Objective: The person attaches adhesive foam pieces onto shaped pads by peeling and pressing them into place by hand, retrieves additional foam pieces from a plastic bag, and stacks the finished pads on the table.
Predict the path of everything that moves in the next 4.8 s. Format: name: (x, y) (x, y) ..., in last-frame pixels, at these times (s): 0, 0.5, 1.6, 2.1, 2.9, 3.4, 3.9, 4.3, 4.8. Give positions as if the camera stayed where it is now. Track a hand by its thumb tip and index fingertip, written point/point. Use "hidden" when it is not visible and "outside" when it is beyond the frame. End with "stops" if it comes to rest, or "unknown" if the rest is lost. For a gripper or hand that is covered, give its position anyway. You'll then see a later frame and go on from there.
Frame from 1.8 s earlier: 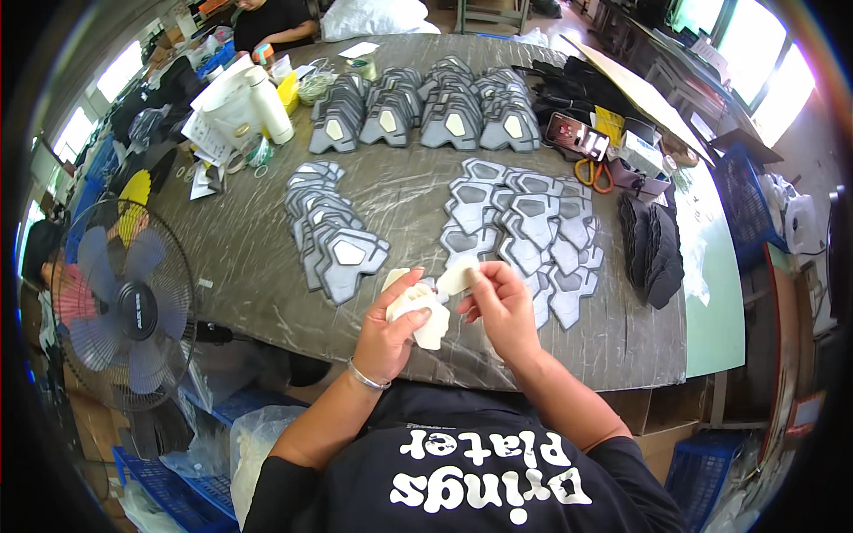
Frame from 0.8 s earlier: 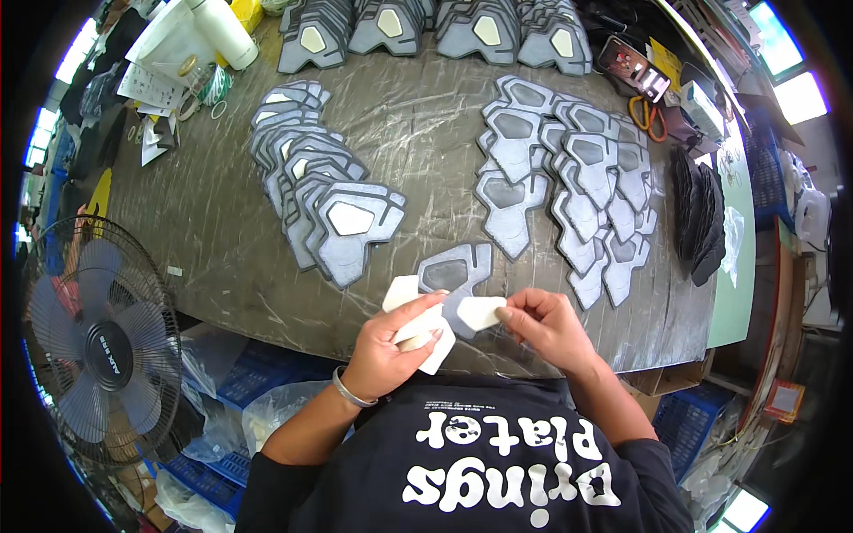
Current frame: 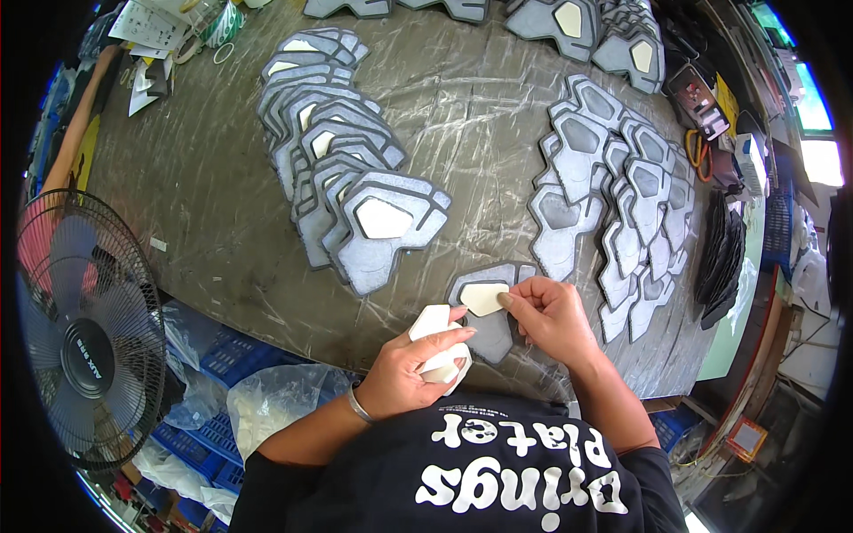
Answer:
bunch of white foam pieces: (439, 344) (440, 343) (365, 321) (318, 297) (479, 299) (466, 335) (469, 343) (449, 297) (468, 281)
cream foam piece: (484, 297) (481, 299) (392, 220) (330, 169) (337, 176) stops
gray shaped pad: (488, 310) (488, 310) (377, 235) (315, 184) (329, 189) stops
cream foam piece: hidden hidden hidden hidden (578, 270) (526, 312) (529, 314) (551, 283) (518, 230)
gray shaped pad: (577, 151) (577, 151) (577, 151) (577, 151) (577, 151) (549, 198) (522, 238) stops
gray shaped pad: (561, 227) (561, 227) (561, 227) (561, 227) (561, 227) (521, 276) (506, 327) stops
gray shaped pad: (592, 103) (592, 103) (592, 103) (592, 103) (592, 103) (569, 133) (537, 167) stops
left hand: (457, 367)/(473, 333) (457, 367)/(474, 333) (386, 326)/(382, 297) (336, 298)/(327, 274) (489, 290)/(496, 251) (477, 325)/(484, 297) (482, 341)/(493, 306) (464, 294)/(478, 259) (474, 291)/(499, 254)
right hand: (503, 297)/(509, 307) (500, 300)/(510, 310) (408, 240)/(411, 171) (341, 205)/(335, 137) (592, 280)/(582, 278) (547, 315)/(540, 313) (554, 333)/(550, 318) (570, 289)/(562, 278) (540, 231)/(542, 246)

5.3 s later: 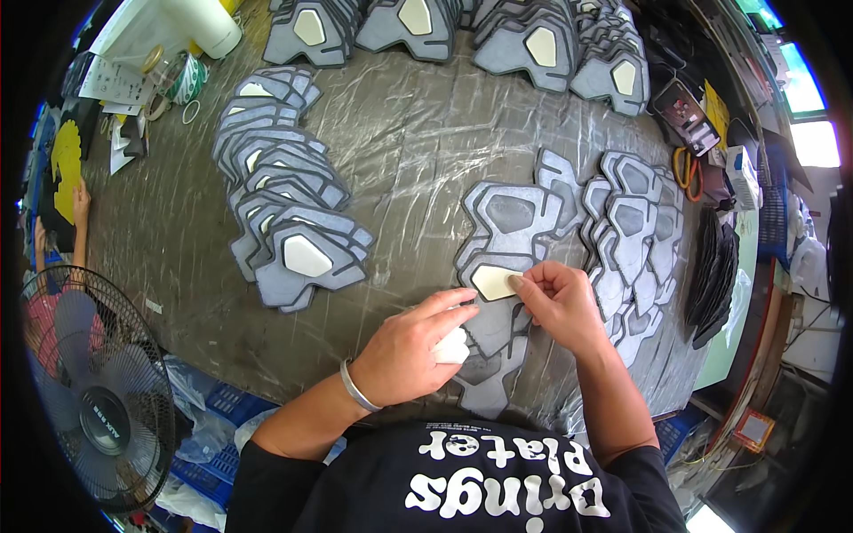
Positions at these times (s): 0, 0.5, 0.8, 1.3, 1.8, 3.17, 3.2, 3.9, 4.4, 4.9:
bunch of white foam pieces: (450, 346) (456, 344) (456, 341) (435, 314) (419, 343) (429, 344) (426, 340) (401, 364) (405, 366) (408, 373)
cream foam piece: (494, 281) (494, 282) (499, 281) (489, 288) (516, 313) (608, 329) (603, 329) (600, 227) (313, 261) (312, 264)
gray shaped pad: (493, 298) (493, 298) (499, 298) (495, 291) (520, 310) (586, 329) (581, 328) (594, 246) (304, 273) (306, 277)
gray shaped pad: (488, 378) (488, 378) (488, 378) (488, 378) (488, 378) (475, 332) (479, 333) (417, 321) (422, 336) (431, 344)
gray shaped pad: hidden hidden hidden hidden hidden hidden hidden (475, 496) (475, 496) (527, 383)
left hand: (455, 353)/(478, 311) (459, 352)/(475, 305) (456, 351)/(476, 307) (444, 311)/(466, 280) (427, 339)/(451, 315) (419, 350)/(428, 332) (415, 350)/(428, 328) (400, 373)/(407, 345) (397, 376)/(410, 349) (406, 383)/(420, 354)
right hand: (514, 280)/(522, 292) (512, 282)/(522, 295) (515, 285)/(532, 264) (505, 290)/(509, 271) (524, 310)/(529, 296) (595, 332)/(604, 318) (588, 332)/(597, 315) (569, 234)/(566, 212) (350, 265)/(351, 235) (473, 373)/(473, 355)

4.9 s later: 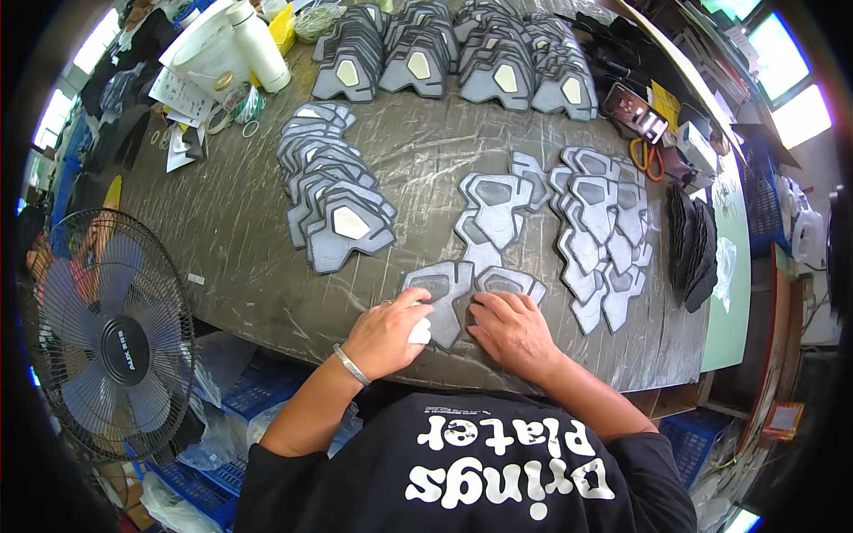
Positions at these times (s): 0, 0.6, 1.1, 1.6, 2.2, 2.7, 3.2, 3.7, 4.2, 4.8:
bunch of white foam pieces: (420, 330) (417, 336) (440, 331) (433, 328) (437, 348) (409, 351) (413, 349) (415, 344) (423, 342) (378, 344)
cream foam piece: hidden hidden (449, 311) (464, 294) (460, 351) (440, 302) (441, 298) (441, 297) (438, 295) (412, 282)
gray shaped pad: (439, 294) (434, 291) (434, 291) (434, 291) (434, 291) (434, 291) (434, 291) (434, 291) (434, 291) (408, 288)
gray shaped pad: (510, 288) (520, 303) stops
left hand: (419, 340)/(430, 312) (429, 330)/(439, 301) (455, 323)/(460, 288) (439, 315)/(450, 295) (449, 339)/(462, 319) (419, 345)/(433, 337) (424, 350)/(434, 337) (426, 349)/(436, 333) (428, 343)/(437, 332) (388, 338)/(399, 322)
right hand: (477, 332)/(475, 313) (454, 328)/(450, 302) (467, 314)/(462, 303) (482, 305)/(488, 296) (473, 346)/(457, 322) (461, 301)/(464, 309) (458, 296)/(467, 305) (458, 295)/(469, 304) (458, 297)/(473, 305) (432, 285)/(434, 267)

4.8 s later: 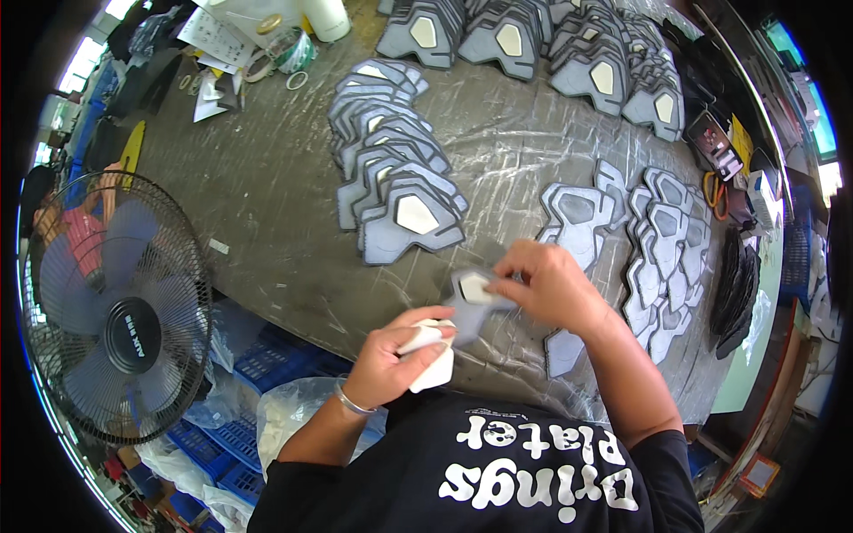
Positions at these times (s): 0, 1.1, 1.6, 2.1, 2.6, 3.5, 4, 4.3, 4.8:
bunch of white foam pieces: (429, 353) (531, 362) (531, 364) (541, 360) (540, 361) (390, 231) hidden hidden hidden
cream foam piece: (475, 288) (433, 223) stops
gray shaped pad: (473, 298) (415, 234) stops
cream foam piece: hidden (578, 320) (575, 321) (576, 321) (579, 322) (443, 253) stops
gray shaped pad: (560, 244) (560, 244) (560, 244) (560, 244) (560, 244) (560, 244) (551, 270) (552, 268) (559, 263)
gray shaped pad: (577, 219) (577, 219) (577, 219) (577, 219) (577, 219) (577, 219) (575, 219) (576, 216) (617, 148)
left hand: (441, 348)/(455, 332) (538, 375)/(556, 343) (537, 378)/(557, 344) (546, 376)/(571, 342) (546, 373)/(566, 339) (409, 244)/(412, 213) (524, 315)/(542, 293) stops
right hand: (495, 293)/(499, 273) (588, 327)/(578, 335) (586, 328)/(579, 340) (580, 332)/(578, 344) (579, 331)/(600, 315) (571, 263)/(593, 251) (573, 279)/(578, 271) (581, 271)/(583, 269) (647, 134)/(645, 139)

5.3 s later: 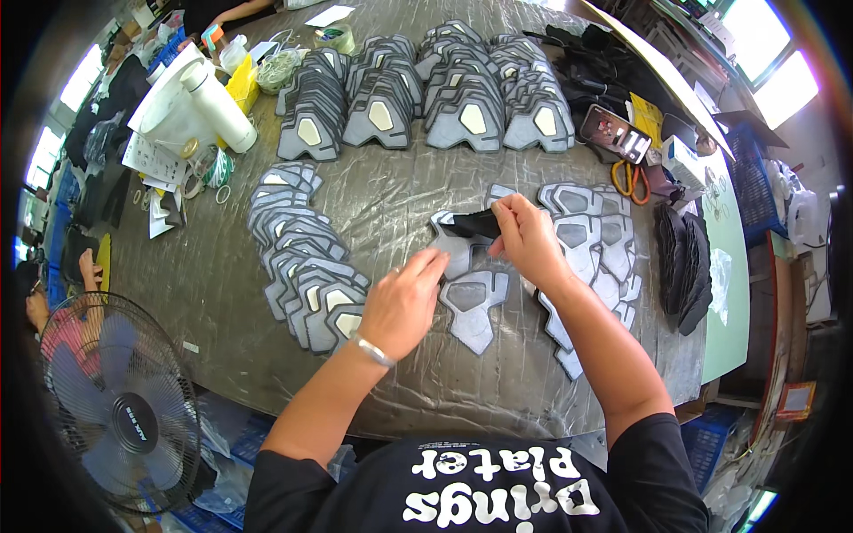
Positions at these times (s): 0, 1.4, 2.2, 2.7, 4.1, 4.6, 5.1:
bunch of white foam pieces: hidden hidden (448, 343) (457, 364) (441, 402) (458, 411) (461, 411)
gray shaped pad: (450, 244) (470, 305) stops
gray shaped pad: (475, 224) (570, 111) (471, 228) stops
left hand: (431, 287)/(444, 261) (470, 246)/(479, 238) (457, 328)/(448, 303) (456, 341)/(452, 303) (460, 394)/(463, 377) (441, 409)/(465, 380) (452, 400)/(464, 383)
right hand: (494, 209)/(494, 217) (625, 144)/(610, 148) (496, 391)/(507, 358) (471, 384)/(462, 347) (507, 362)/(504, 370) (497, 352)/(502, 353) (496, 352)/(503, 352)

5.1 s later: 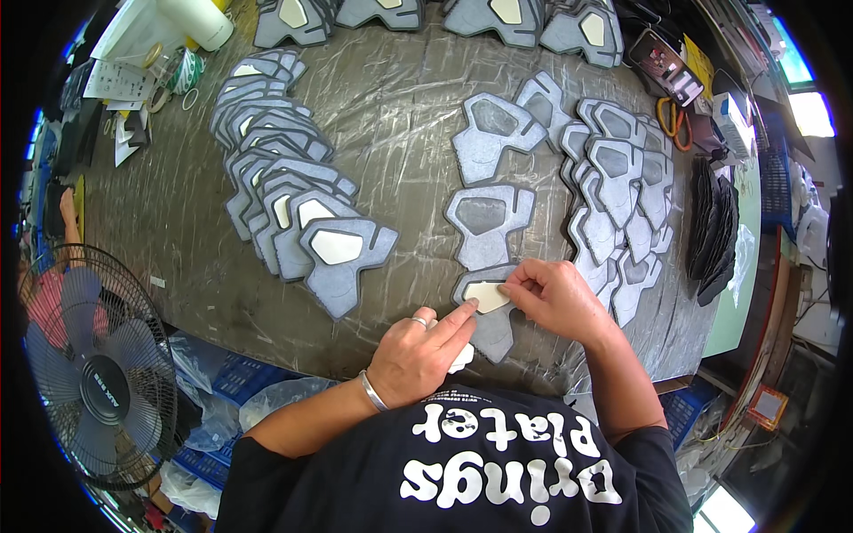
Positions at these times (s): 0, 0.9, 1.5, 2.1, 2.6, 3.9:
bunch of white foam pieces: (461, 357) (447, 341) (374, 287) (433, 295) (432, 279) (456, 358)
cream foam piece: (486, 296) (483, 301) (348, 258) stops
gray shaped pad: (489, 310) (487, 318) (350, 272) stops
cream foam piece: hidden hidden hidden (481, 291) (491, 198) (489, 299)
left hand: (451, 343)/(466, 323) (446, 333)/(459, 305) (400, 285)/(405, 261) (468, 300)/(471, 286) (455, 276)/(450, 245) (433, 358)/(464, 316)
right hand: (508, 290)/(516, 289) (500, 300)/(522, 282) (496, 293)/(510, 268) (495, 294)/(499, 284) (514, 202)/(512, 202) (510, 299)/(510, 305)

